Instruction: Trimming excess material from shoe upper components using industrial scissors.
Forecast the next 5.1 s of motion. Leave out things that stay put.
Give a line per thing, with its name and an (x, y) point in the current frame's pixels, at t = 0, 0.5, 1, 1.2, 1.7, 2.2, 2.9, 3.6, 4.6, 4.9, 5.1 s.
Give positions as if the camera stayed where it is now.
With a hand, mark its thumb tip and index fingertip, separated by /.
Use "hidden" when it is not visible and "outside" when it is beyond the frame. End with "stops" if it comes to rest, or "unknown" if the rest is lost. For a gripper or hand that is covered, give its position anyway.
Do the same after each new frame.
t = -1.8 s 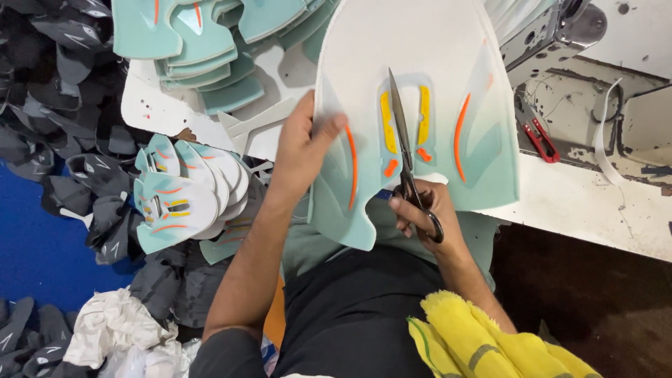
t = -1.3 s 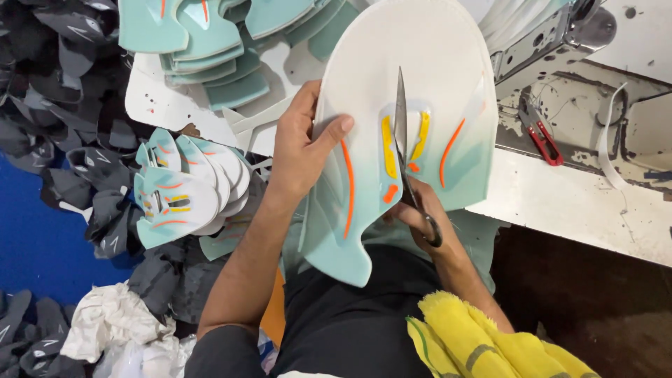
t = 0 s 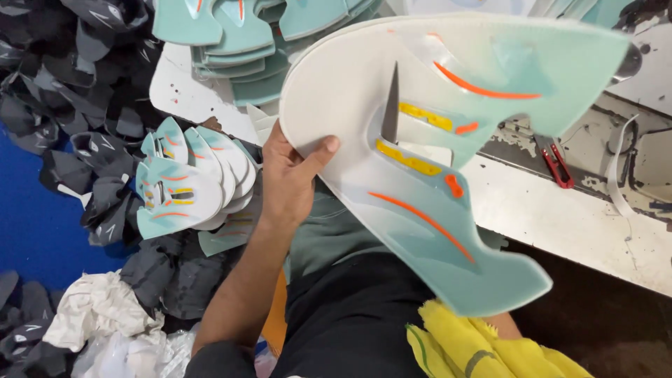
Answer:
large black-handled scissors: (391, 118) (402, 124) (407, 128) (404, 119) (407, 119) (411, 127) (422, 145) (416, 137) (409, 190) (409, 166) (417, 161)
mint and white shoe upper: (415, 139) (425, 137) (433, 132) (430, 103) (413, 95) (422, 112) (432, 153) (400, 176) (388, 17) outside outside
left hand: (337, 143)/(321, 105) (337, 137)/(323, 99) (349, 136)/(336, 96) (362, 156)/(350, 113) (373, 153)/(363, 123) (369, 135)/(363, 112) (379, 161)/(378, 138) (353, 152)/(362, 118) (310, 29)/outside unknown
right hand: (380, 206)/(376, 196) (384, 209)/(378, 206) (390, 203)/(384, 193) (396, 208)/(390, 194) (394, 209)/(391, 200) (401, 209)/(402, 189) (417, 211)/(417, 199) (417, 217)/(415, 211) (391, 191)/(393, 202) (396, 196)/(396, 205) (405, 189)/(402, 199)

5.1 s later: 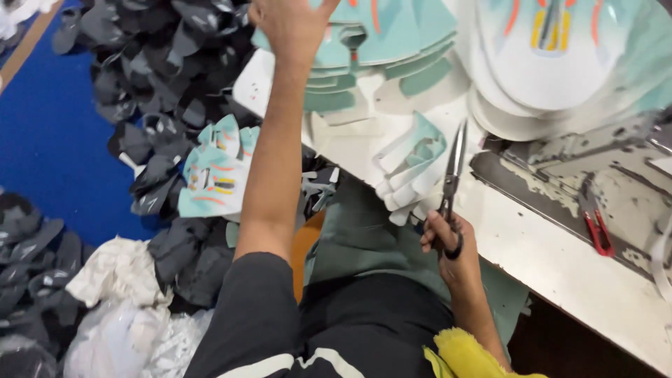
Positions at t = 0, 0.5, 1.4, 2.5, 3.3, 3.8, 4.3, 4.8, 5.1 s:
large black-handled scissors: (450, 189) (441, 191) (449, 234) (455, 207) (459, 207) (449, 205) (448, 209) (444, 207) (450, 208)
mint and white shoe upper: (341, 13) (300, 58) (458, 71) (473, 118) (496, 126) (481, 134) (484, 149) (480, 155) (480, 156)
left hand: (340, 1)/outside (307, 20)/(282, 26) (379, 128)/(368, 96) (404, 163)/(409, 148) (409, 146)/(415, 120) (401, 156)/(409, 136) (418, 147)/(416, 116) (410, 150)/(410, 121) (416, 141)/(414, 108)
right hand: (434, 213)/(429, 223) (427, 213)/(424, 225) (425, 251)/(409, 232) (440, 223)/(427, 211) (449, 243)/(447, 242) (436, 242)/(440, 245) (430, 244)/(428, 240) (426, 237)/(427, 238) (435, 240)/(421, 233)

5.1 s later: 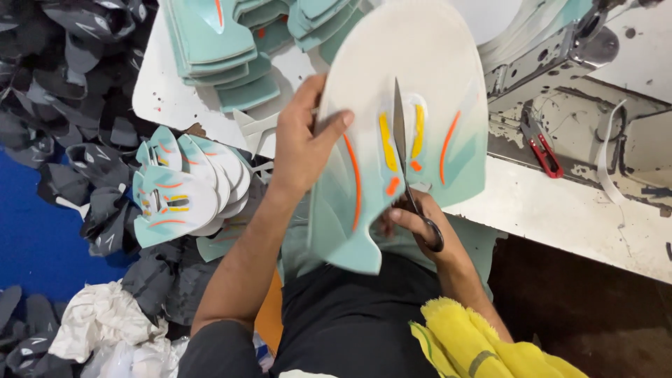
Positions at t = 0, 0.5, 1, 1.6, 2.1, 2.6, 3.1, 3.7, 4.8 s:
large black-handled scissors: (405, 178) (386, 123) (369, 109) (375, 116) (376, 129) (386, 113) (391, 115) (402, 129) (405, 147)
mint and white shoe upper: (400, 134) (399, 144) (394, 122) (402, 119) (407, 127) (386, 94) (388, 97) (400, 119) (407, 153)
left hand: (352, 116)/(342, 80) (344, 143)/(330, 105) (324, 155)/(312, 121) (326, 151)/(313, 119) (324, 136)/(311, 97) (337, 127)/(328, 100) (341, 138)/(334, 111) (355, 154)/(348, 130) (361, 149)/(362, 131)
right hand: (396, 215)/(383, 209) (386, 206)/(380, 172) (375, 209)/(369, 195) (372, 213)/(367, 209) (377, 215)/(373, 213) (380, 206)/(376, 206) (381, 208)/(372, 213) (385, 218)/(385, 194) (406, 215)/(410, 191)

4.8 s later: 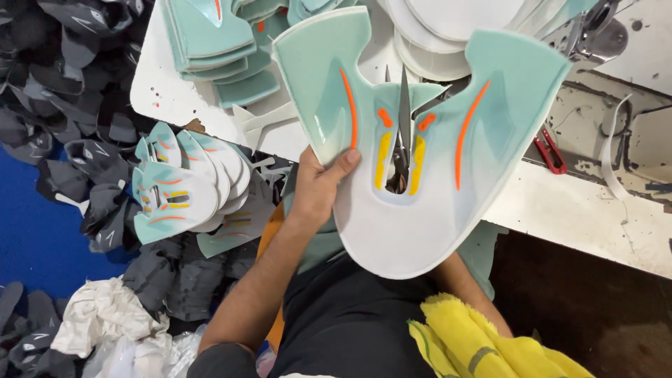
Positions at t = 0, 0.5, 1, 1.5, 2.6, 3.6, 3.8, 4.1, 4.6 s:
large black-handled scissors: (402, 147) (402, 135) (402, 159) (396, 137) (419, 125) (437, 112) (425, 124) (418, 117) (387, 169)
mint and white shoe upper: (402, 155) (380, 177) (379, 194) (393, 126) (418, 122) (428, 129) (427, 125) (422, 121) (394, 15)
left hand: (355, 152)/(357, 133) (346, 150)/(348, 120) (348, 170)/(355, 142) (347, 124)/(320, 83) (362, 142)/(334, 96) (375, 156)/(355, 116) (376, 156)/(354, 117) (371, 150)/(350, 114) (335, 38)/outside
right hand: (403, 214)/(407, 190) (406, 215)/(410, 189) (393, 210)/(398, 174) (396, 212)/(401, 176) (415, 197)/(404, 178) (415, 208)/(411, 204) (399, 202)/(396, 201) (387, 208)/(386, 211) (375, 193)/(376, 203)

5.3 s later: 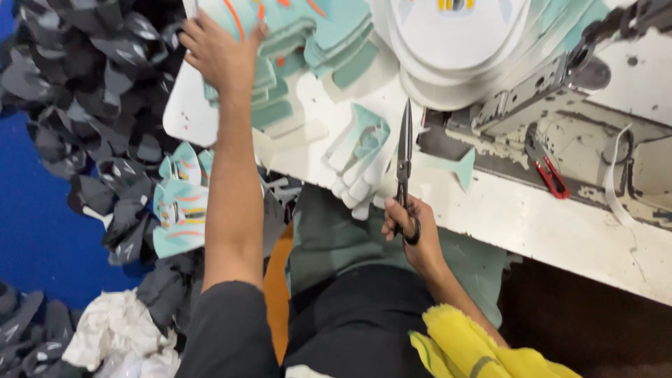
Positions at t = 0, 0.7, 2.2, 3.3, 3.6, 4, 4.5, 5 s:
large black-handled scissors: (404, 171) (401, 177) (415, 172) (410, 182) (410, 185) (410, 187) (394, 193) (397, 193)
mint and white shoe upper: (268, 11) outside (378, 93) (404, 107) (404, 112) (403, 127) (383, 138) (388, 144)
left hand: (266, 26)/(199, 15) (255, 82)/(228, 53) (356, 152)/(357, 134) (352, 131)/(349, 108) (354, 138)/(353, 117) (358, 151)/(354, 127) (353, 128)/(340, 94) (359, 140)/(348, 109)
right hand: (389, 201)/(389, 213) (386, 204)/(386, 217) (394, 222)/(390, 204) (410, 225)/(408, 217) (403, 227)/(408, 229) (400, 224)/(407, 226) (389, 230)/(383, 225) (384, 228)/(386, 231)

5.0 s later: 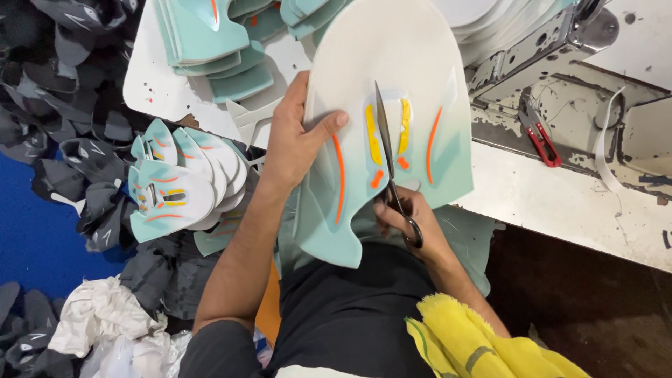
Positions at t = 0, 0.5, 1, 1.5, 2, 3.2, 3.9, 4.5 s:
large black-handled scissors: (391, 173) (390, 179) (387, 135) (382, 133) (382, 112) (383, 115) (384, 123) (388, 111)
mint and white shoe upper: (386, 128) (381, 129) (390, 143) (380, 142) (396, 138) (410, 121) (412, 124) (388, 93)
left hand: (350, 118)/(336, 82) (339, 107)/(328, 76) (341, 130)/(331, 100) (320, 117)/(308, 79) (315, 123)/(299, 83) (330, 136)/(315, 106) (328, 129)/(314, 93) (344, 140)/(331, 103)
right hand: (377, 210)/(380, 213) (382, 216)/(379, 225) (372, 202)/(372, 183) (377, 206)/(373, 177) (367, 191)/(357, 177) (370, 203)/(363, 198) (375, 207)/(371, 202) (387, 206)/(383, 195)

